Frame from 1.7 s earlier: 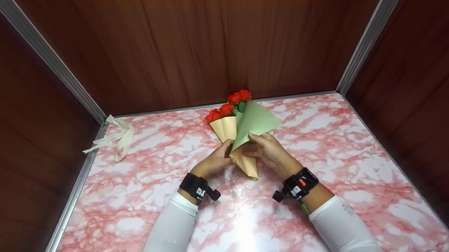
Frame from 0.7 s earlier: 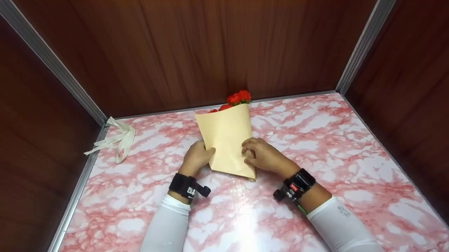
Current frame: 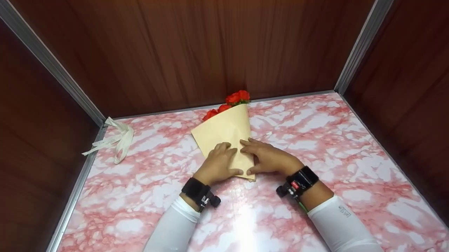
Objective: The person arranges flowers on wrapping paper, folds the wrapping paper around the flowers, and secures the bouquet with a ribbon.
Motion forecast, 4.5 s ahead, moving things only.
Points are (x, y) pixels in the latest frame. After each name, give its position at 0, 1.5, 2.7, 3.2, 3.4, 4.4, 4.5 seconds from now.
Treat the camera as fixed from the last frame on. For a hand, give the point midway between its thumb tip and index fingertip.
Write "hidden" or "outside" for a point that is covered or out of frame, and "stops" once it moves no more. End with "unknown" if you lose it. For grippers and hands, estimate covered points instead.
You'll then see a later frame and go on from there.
left hand: (242, 157) (246, 161) (246, 161) (247, 160) (247, 162) (250, 164) unknown
right hand: (248, 161) (250, 142) (251, 119) (252, 130) (253, 140) (255, 162) (255, 163)

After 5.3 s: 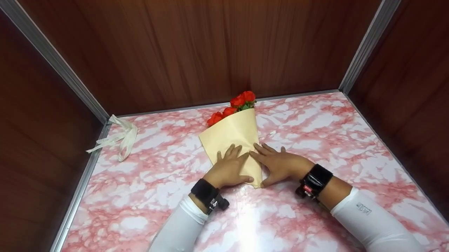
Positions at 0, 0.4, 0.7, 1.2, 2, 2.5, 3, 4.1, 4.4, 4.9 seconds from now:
red rose bouquet wrapped in tan paper: (234, 135) (234, 136) (234, 136) (234, 135) (238, 134) (265, 130) (298, 126) (315, 122) stops
left hand: (255, 163) (251, 161) (249, 161) (242, 156) (232, 153) (232, 156) (233, 156) (233, 154) (233, 154) (228, 152)
right hand: (258, 167) (258, 166) (258, 165) (253, 158) (243, 159) (271, 153) (303, 147) (313, 137) (299, 132) (274, 133)

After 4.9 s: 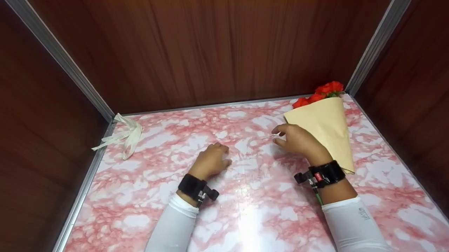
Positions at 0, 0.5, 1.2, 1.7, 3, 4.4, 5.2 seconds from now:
cream ribbon: (126, 136) (126, 136) (131, 138) (158, 132) (241, 136) (233, 157) (246, 155)
left hand: (231, 153) (160, 138) (151, 153) (195, 134) (216, 135) (212, 136) (245, 150)
right hand: (277, 135) (278, 138) (278, 139) (275, 140) (275, 134) (274, 131) (305, 109)

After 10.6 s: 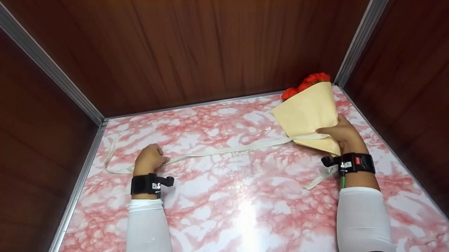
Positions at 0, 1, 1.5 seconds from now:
red rose bouquet wrapped in tan paper: (311, 112) (325, 99) (326, 97)
left hand: (169, 156) (150, 158) (162, 147)
right hand: (325, 120) (334, 106) (332, 103)

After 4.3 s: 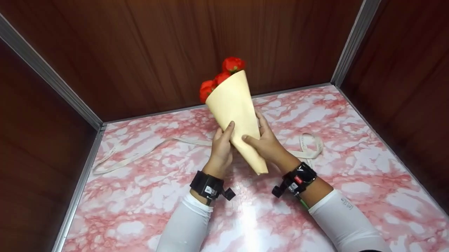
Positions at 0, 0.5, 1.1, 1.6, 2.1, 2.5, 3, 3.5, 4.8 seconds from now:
red rose bouquet wrapped in tan paper: (234, 111) (223, 117) (225, 117) (225, 126) (227, 129) stops
cream ribbon: (208, 143) (208, 143) (208, 143) (208, 143) (208, 143) (209, 143) (215, 151) (219, 156) (210, 150)
left hand: (238, 120) (233, 122) (230, 122) (229, 127) (227, 128) (208, 137) (211, 150) (213, 154) (193, 149)
right hand: (252, 120) (243, 127) (242, 134) (240, 149) (240, 148) (236, 149) (244, 144) (267, 144) (278, 135)

